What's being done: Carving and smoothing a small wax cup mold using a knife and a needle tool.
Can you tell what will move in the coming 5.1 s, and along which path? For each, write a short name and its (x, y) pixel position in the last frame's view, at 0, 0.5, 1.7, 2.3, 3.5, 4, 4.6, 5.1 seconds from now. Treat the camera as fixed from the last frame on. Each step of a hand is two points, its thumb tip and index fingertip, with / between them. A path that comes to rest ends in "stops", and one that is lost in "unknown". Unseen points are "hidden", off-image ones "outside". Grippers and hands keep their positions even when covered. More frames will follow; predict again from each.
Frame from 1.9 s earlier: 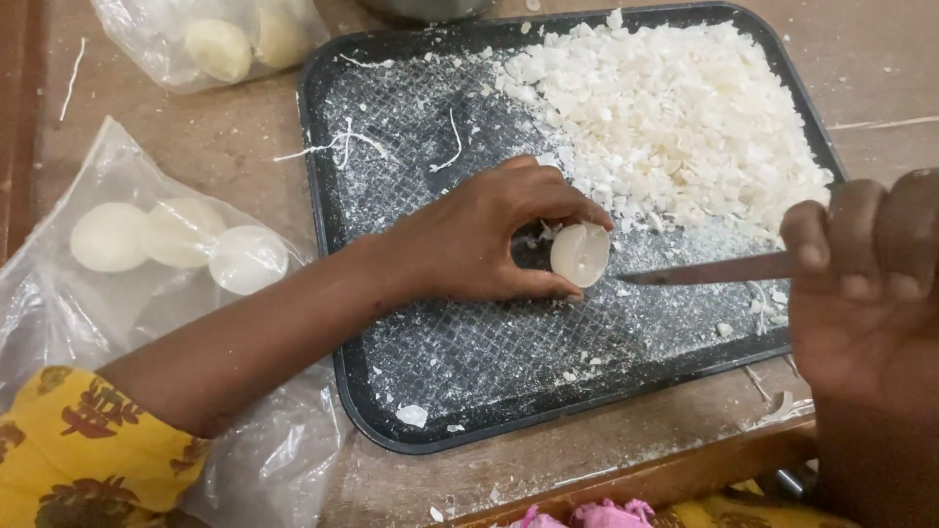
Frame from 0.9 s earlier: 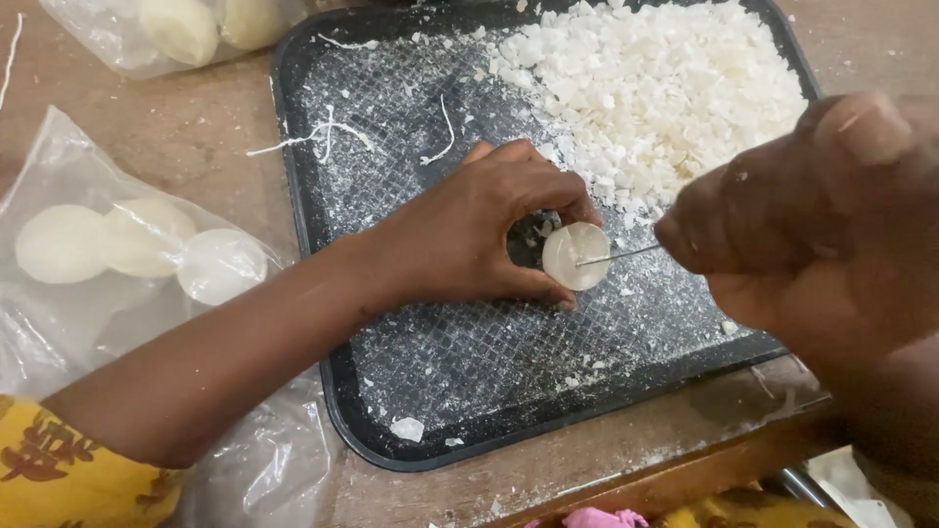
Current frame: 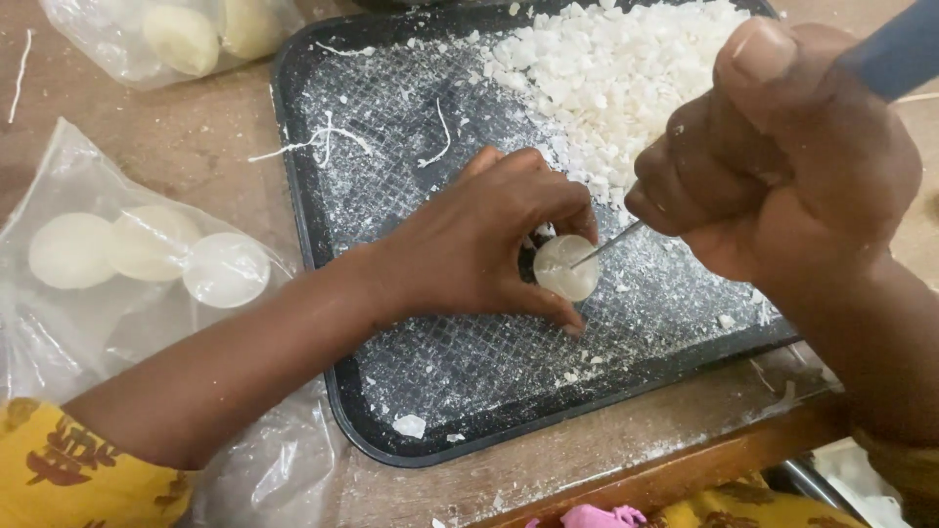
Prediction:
small translucent wax cup: (566, 268) (575, 297) (605, 287) (608, 313) (558, 197) (493, 230) (506, 225) (519, 222)
knife with blue handle: (726, 173) (731, 174) (847, 161) (812, 177) (712, 287) (647, 328) (620, 349) (583, 442)
left hand: (572, 338)/(584, 251) (581, 354)/(608, 253) (611, 345)/(624, 269) (624, 377)/(643, 285) (553, 251)/(602, 158) (505, 279)/(514, 195) (514, 271)/(525, 184) (525, 265)/(530, 185)
right hand: (770, 56)/(794, 176) (731, 87)/(781, 208) (749, 137)/(778, 228) (741, 143)/(769, 229) (639, 329)/(614, 288) (636, 319)/(601, 328) (627, 358)/(590, 321) (649, 414)/(611, 378)

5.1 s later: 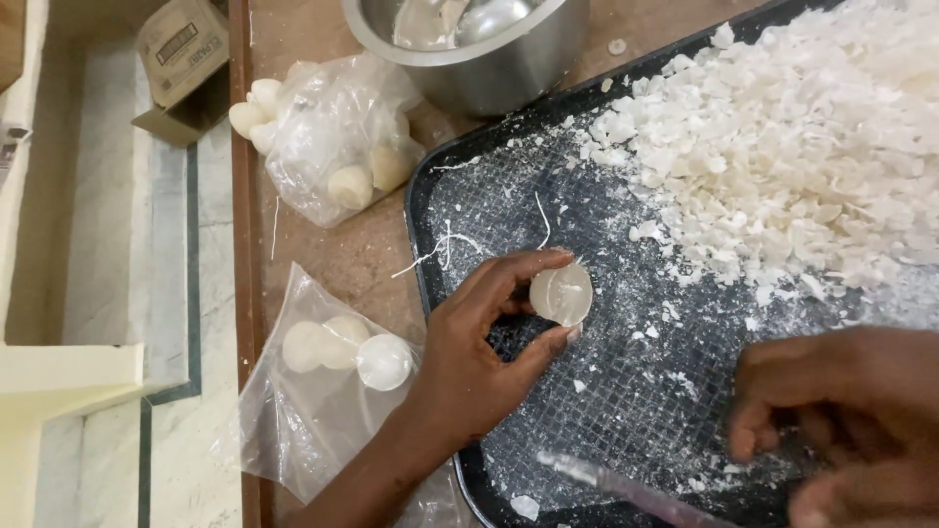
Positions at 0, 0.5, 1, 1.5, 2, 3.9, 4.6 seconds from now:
small translucent wax cup: (560, 292) (562, 289) (558, 279) (587, 299) (605, 313) (625, 327) (629, 369)
knife with blue handle: (697, 516) (714, 489) (735, 457) (805, 337) (791, 340) hidden (761, 409)
left hand: (573, 332)/(567, 256) (575, 327)/(565, 253) (570, 321)/(554, 245) (599, 344)/(601, 267) (622, 365)/(617, 273) (646, 374)/(634, 275) (641, 414)/(630, 344)
right hand: (787, 501)/(747, 444) outside/(696, 501) (749, 484)/(717, 451) (774, 352)/(747, 315) (776, 378)/(701, 306) unknown

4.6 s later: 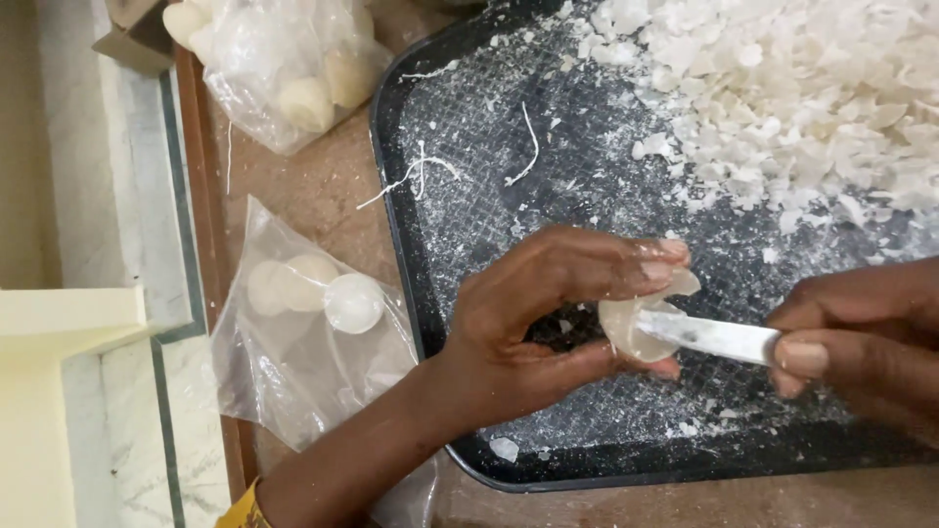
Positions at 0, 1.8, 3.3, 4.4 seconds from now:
small translucent wax cup: (643, 318) (687, 308) (688, 299) (713, 297)
knife with blue handle: (792, 349) hidden (792, 321) (783, 343)
left hand: (655, 370)/(645, 289) (679, 364)/(689, 266) (712, 361)/(714, 242) (748, 401)/(728, 188)

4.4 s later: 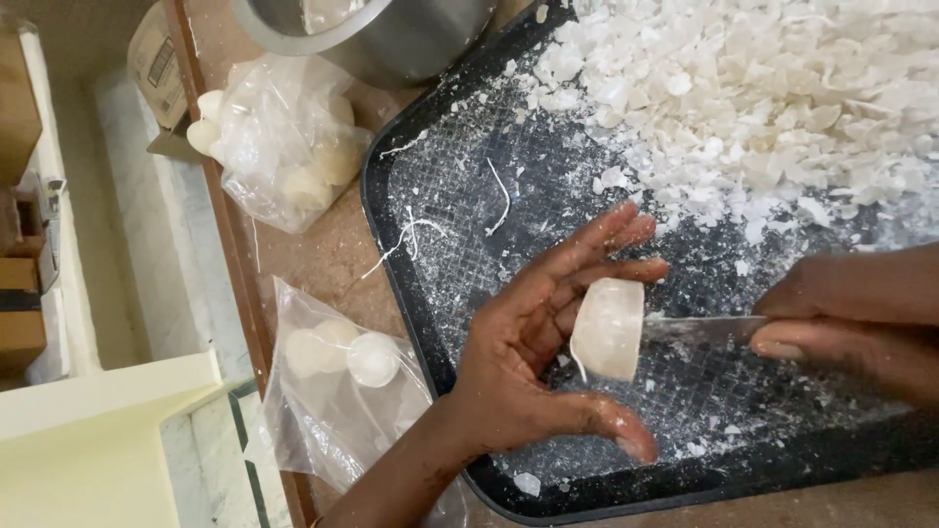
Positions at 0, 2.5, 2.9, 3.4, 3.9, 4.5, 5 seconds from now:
small translucent wax cup: (609, 329) (598, 323) (595, 314) (621, 346) (605, 332) (582, 318) (588, 325)
knife with blue handle: (785, 331) hidden (780, 261) (776, 347) (813, 273) (791, 279) (797, 296)
left hand: (641, 430)/(619, 218) (548, 324)/(584, 308) (567, 314)/(591, 265) (567, 325)/(644, 300) (553, 313)/(626, 289) (588, 326)/(589, 285) (609, 326)/(606, 285)

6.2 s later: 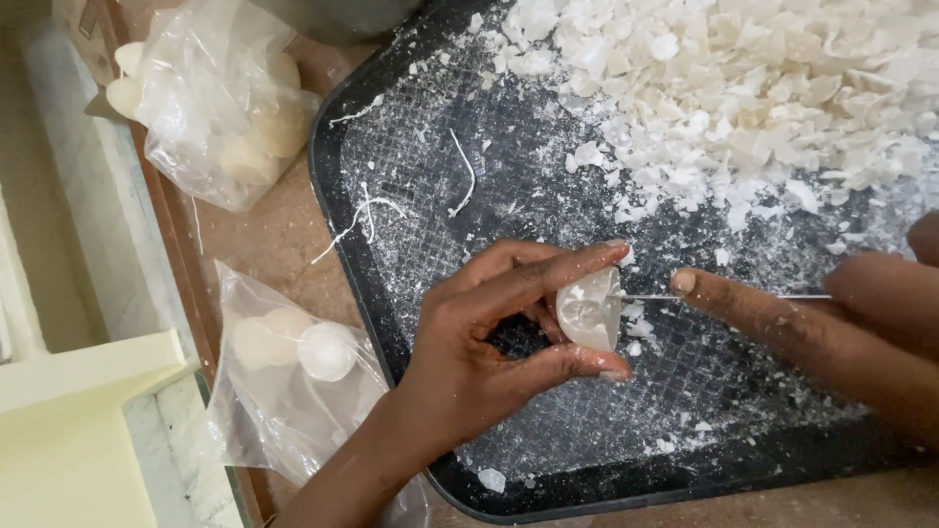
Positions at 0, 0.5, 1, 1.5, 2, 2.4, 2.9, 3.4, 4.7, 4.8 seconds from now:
small translucent wax cup: (590, 308) (589, 311) (604, 319) (598, 317) (638, 300) (707, 259) (735, 240) (688, 264) (682, 254) (697, 264)
knife with blue handle: (800, 298) (786, 314) (797, 321) (758, 321) (785, 275) (815, 259) (825, 268) (810, 251) (822, 221) (832, 225)
left hand: (608, 365)/(611, 251) (607, 360)/(615, 257) (623, 376)/(630, 273) (619, 365)/(630, 271) (649, 362)/(612, 228) (711, 321)/(681, 220) (756, 311)/(712, 258) (686, 276)/(679, 218) (680, 263)/(670, 216) (704, 277)/(690, 210)
right hand: (776, 354)/(696, 300) (775, 342)/(697, 290) (776, 376)/(738, 312) (727, 339)/(712, 323) (768, 318)/(715, 267) (805, 310)/(755, 257) (792, 274)/(810, 297) (834, 310)/(755, 251) (836, 277)/(763, 222) (852, 279)/(771, 224)

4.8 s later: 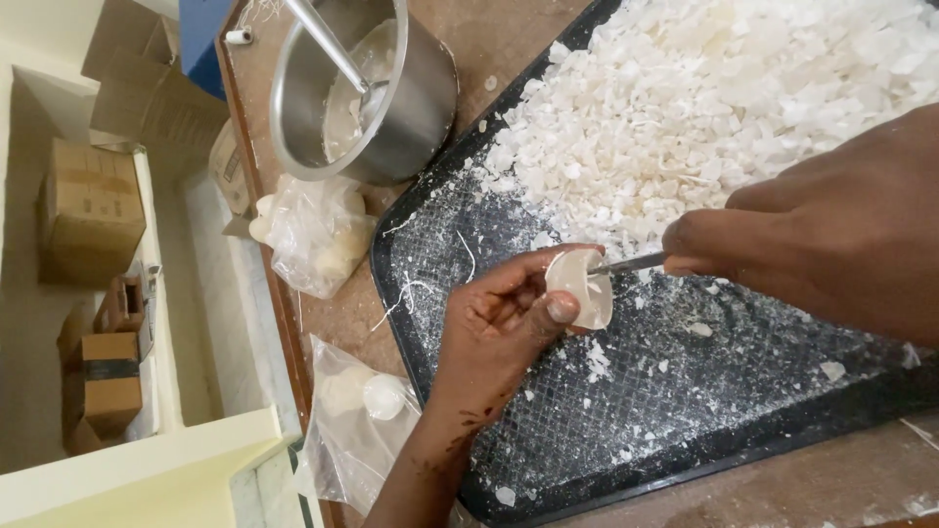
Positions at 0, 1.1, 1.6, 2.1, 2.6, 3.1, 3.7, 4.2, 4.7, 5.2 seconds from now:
small translucent wax cup: (581, 287) (583, 279) (562, 292) (566, 265) (555, 252) (600, 290) (596, 285) (594, 290) (594, 332) (593, 289)
knife with blue handle: (690, 255) (692, 262) (708, 309) (698, 271) (705, 266) (715, 286) (714, 270) (738, 268) (718, 321) (705, 269)
left hand: (569, 293)/(586, 254) (564, 299)/(574, 251) (593, 333)/(539, 256) (563, 291)/(561, 225) (533, 265)/(556, 209) (623, 340)/(597, 247) (634, 351)/(595, 222) (624, 334)/(605, 243) (625, 360)/(608, 278) (584, 312)/(590, 249)
right hand: (701, 291)/(658, 259) (705, 299)/(663, 262) (693, 314)/(709, 324) (681, 303)/(654, 275) (701, 302)/(695, 280) (702, 327)/(704, 303) (705, 310)/(699, 273) (765, 324)/(704, 267) (694, 323)/(744, 337) (715, 319)/(689, 280)

